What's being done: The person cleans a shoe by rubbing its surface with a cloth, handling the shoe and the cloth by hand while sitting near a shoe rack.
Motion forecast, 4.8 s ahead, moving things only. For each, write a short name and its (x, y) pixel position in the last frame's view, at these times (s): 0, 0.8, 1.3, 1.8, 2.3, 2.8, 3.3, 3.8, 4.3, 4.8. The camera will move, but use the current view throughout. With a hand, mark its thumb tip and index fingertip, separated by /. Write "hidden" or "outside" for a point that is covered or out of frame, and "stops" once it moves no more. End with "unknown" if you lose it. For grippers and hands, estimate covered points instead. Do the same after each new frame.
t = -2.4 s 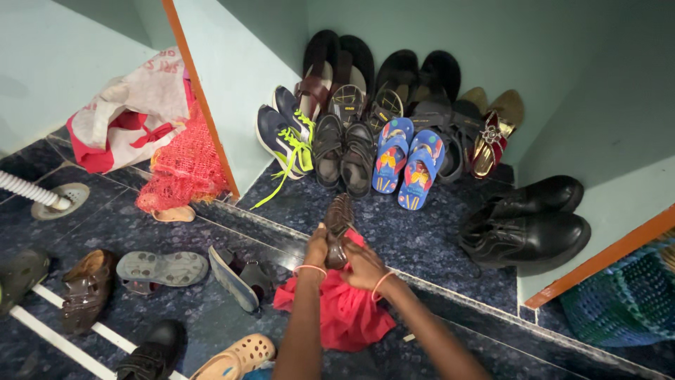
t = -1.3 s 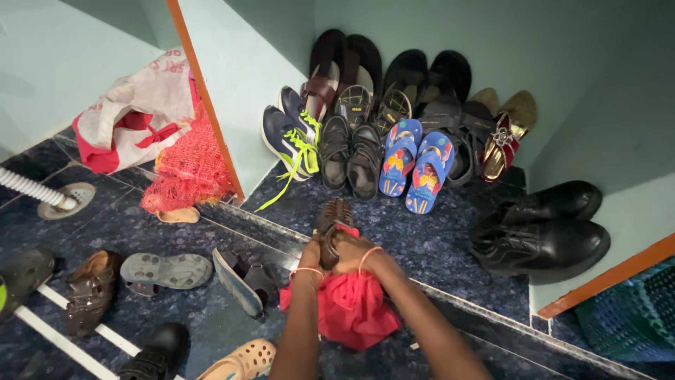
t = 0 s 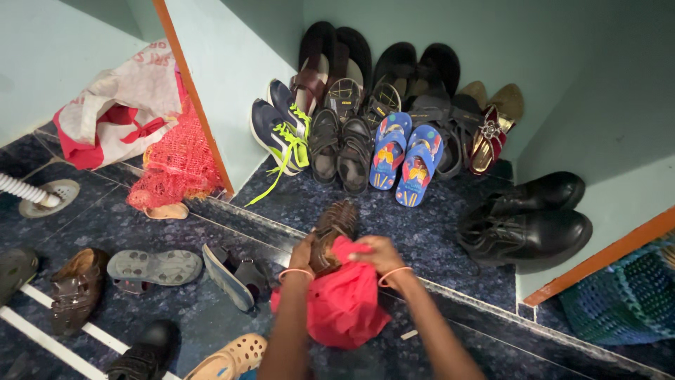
brown leather sandal: (332, 234) (318, 249) (308, 228) (323, 229) (319, 226) (321, 218) (326, 219) (326, 229) (320, 236) (321, 235)
red cloth: (343, 301) (352, 285) (335, 285) (338, 291) (330, 292) (323, 293) (329, 292) (345, 285) (336, 294) (335, 295)
left hand: (313, 231)/(321, 235) (301, 241)/(311, 239) (292, 212)/(287, 217) (323, 218)/(325, 225) (301, 208)/(304, 225) (282, 201)/(315, 216) (309, 212)/(321, 218) (319, 223)/(326, 222) (315, 225)/(326, 228) (316, 222)/(318, 226)
right hand: (348, 261)/(349, 253) (354, 242)/(339, 219) (337, 235)/(337, 217) (348, 244)/(338, 231) (323, 254)/(319, 232) (310, 256)/(313, 232) (320, 255)/(317, 231) (382, 237)/(378, 219) (342, 249)/(333, 227) (345, 255)/(333, 233)

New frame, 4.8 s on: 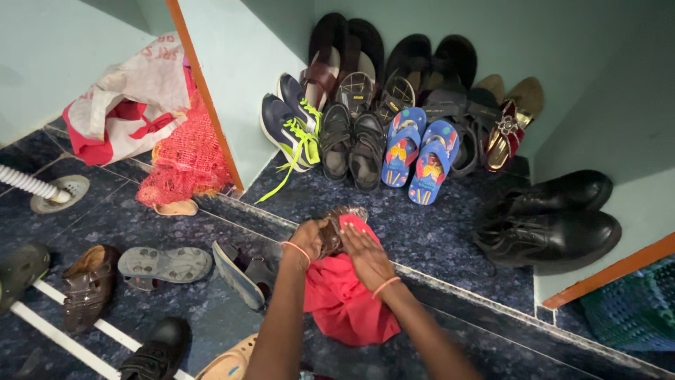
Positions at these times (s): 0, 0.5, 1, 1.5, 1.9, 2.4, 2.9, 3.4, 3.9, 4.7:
brown leather sandal: (331, 231) (332, 229) (331, 229) (336, 226) (332, 226) (327, 233) (321, 237) stops
red cloth: (346, 293) (346, 291) (349, 289) (346, 291) (346, 289) (344, 284) (336, 290) (334, 292) (336, 281) (327, 299)
left hand: (326, 218)/(328, 221) (326, 220)/(329, 219) (328, 219)/(325, 222) (341, 241)/(333, 234) (327, 242)/(326, 230) (324, 231)/(326, 229) (322, 225)/(323, 227) (322, 227)/(325, 227) (324, 225)/(329, 224) (318, 227)/(322, 227)
right hand: (356, 253)/(344, 229) (363, 251)/(355, 228) (368, 240)/(359, 213) (370, 243)/(364, 220) (372, 240)/(369, 217) (383, 229)/(388, 208) (355, 239)/(345, 210) (347, 240)/(340, 213) (349, 215)/(340, 194) (335, 235)/(326, 209)

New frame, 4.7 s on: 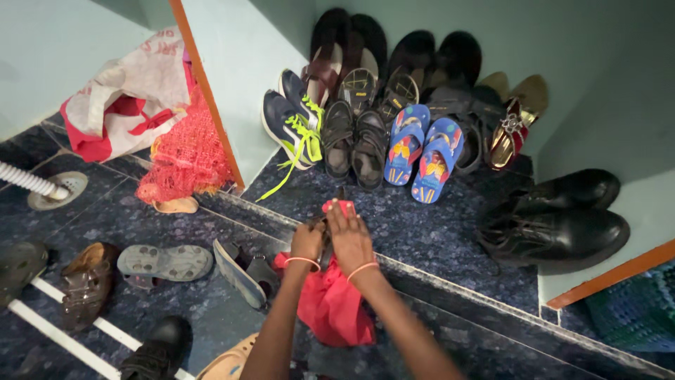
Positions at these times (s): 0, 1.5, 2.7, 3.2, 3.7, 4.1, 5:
brown leather sandal: (324, 234) (324, 224) (345, 212) (339, 213) (340, 206) (335, 206) (408, 212)
red cloth: (331, 298) (334, 280) (341, 285) (343, 279) (349, 273) (344, 268) (449, 306)
left hand: (322, 225)/(326, 225) (311, 212)/(325, 212) (361, 249)/(351, 216) (354, 247)/(339, 216) (362, 235)/(353, 219) (357, 229)/(344, 217) (407, 229)/(410, 231)
right hand: (340, 233)/(331, 207) (343, 238)/(338, 232) (363, 234)/(372, 217) (402, 267)/(395, 228) (564, 286)/(559, 239) (369, 219)/(379, 206) (506, 263)/(464, 211)

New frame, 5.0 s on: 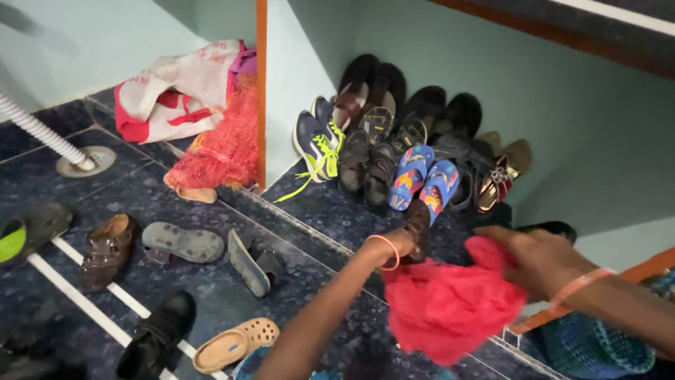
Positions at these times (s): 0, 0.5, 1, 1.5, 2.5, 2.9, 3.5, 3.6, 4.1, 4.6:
brown leather sandal: (417, 230) (404, 236) (393, 237) (389, 231) (394, 232) (398, 229) (385, 228) (380, 228) (386, 224) (376, 226)
red cloth: (451, 304) (411, 283) (398, 274) (390, 274) (389, 275) (375, 279) (377, 259) (379, 260) stops
left hand: (414, 245)/(416, 248) (404, 227)/(410, 228) (391, 215)/(400, 220) (389, 211)/(393, 221) (390, 210)/(383, 218) (390, 209)/(384, 216) (377, 210)/(377, 219) (371, 212)/(376, 220) (377, 209)/(381, 215) (356, 216)/(372, 216)
right hand: (504, 273)/(473, 227) (419, 216)/(425, 208) (405, 227)/(401, 216) (415, 232)/(405, 226) (422, 227)/(416, 225) (410, 242)/(409, 233) (405, 247)/(403, 225) (400, 239)/(397, 221) (404, 231)/(404, 216) (404, 231)/(400, 215)

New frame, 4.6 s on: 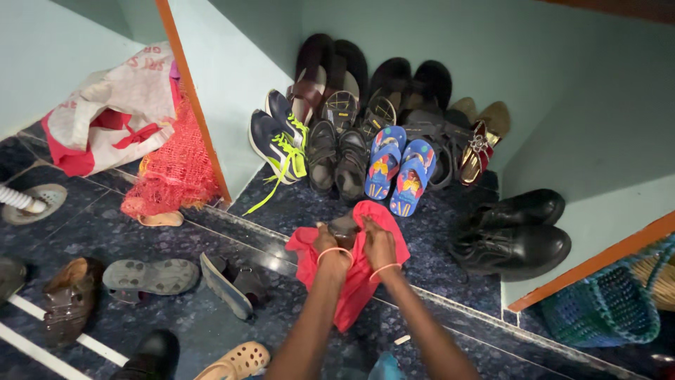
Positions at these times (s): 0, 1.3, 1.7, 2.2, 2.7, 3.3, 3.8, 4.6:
brown leather sandal: (343, 229) (367, 239) (369, 244) (368, 235) (366, 231) (365, 233) (364, 231) (374, 235)
red cloth: (354, 268) (355, 285) (354, 288) (359, 294) (361, 292) (362, 291) (360, 292) (363, 297)
left hand: (320, 222)/(337, 220) (352, 246)/(353, 243) (344, 236)/(343, 226) (351, 236)/(356, 240) (349, 235)/(356, 237) (346, 231)/(354, 234) (343, 230)/(353, 235) (356, 241)/(357, 242)
right hand: (370, 232)/(364, 215) (366, 270)/(368, 257) (372, 275)/(370, 265) (369, 264)/(355, 245) (361, 259)/(362, 248) (363, 258)/(352, 247) (352, 257)/(355, 245) (371, 262)/(366, 251)

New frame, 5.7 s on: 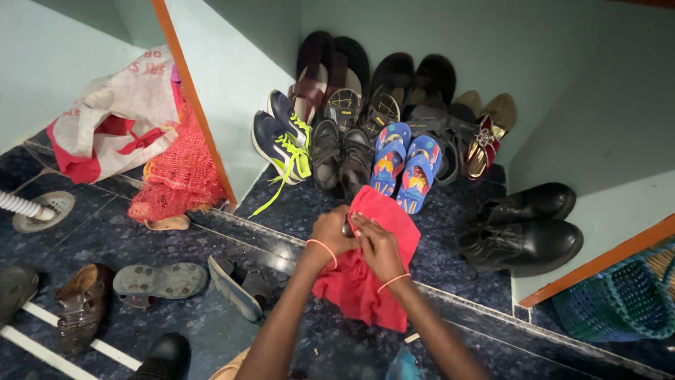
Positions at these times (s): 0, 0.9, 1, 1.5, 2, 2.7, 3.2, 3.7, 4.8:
brown leather sandal: (347, 227) (347, 229) (346, 227) (347, 230) (353, 231) (350, 228) (346, 211) (355, 210) (380, 211)
red cloth: (364, 266) (354, 277) (354, 278) (351, 278) (343, 278) (344, 274) (359, 257) (361, 255) (332, 238)
left hand: (358, 239)/(352, 212) (347, 243)/(338, 197) (347, 244)/(337, 197) (346, 243)/(337, 198) (346, 241)/(348, 217) (337, 235)/(340, 226) (320, 229)/(321, 208) (343, 225)/(335, 208) (369, 226)/(358, 205)
right hand: (364, 229)/(359, 221) (374, 230)/(361, 219) (373, 232)/(358, 222) (379, 229)/(365, 219) (382, 232)/(374, 221) (380, 234)/(373, 211) (412, 224)/(413, 218) (408, 188)/(403, 180) (422, 183)/(417, 172)

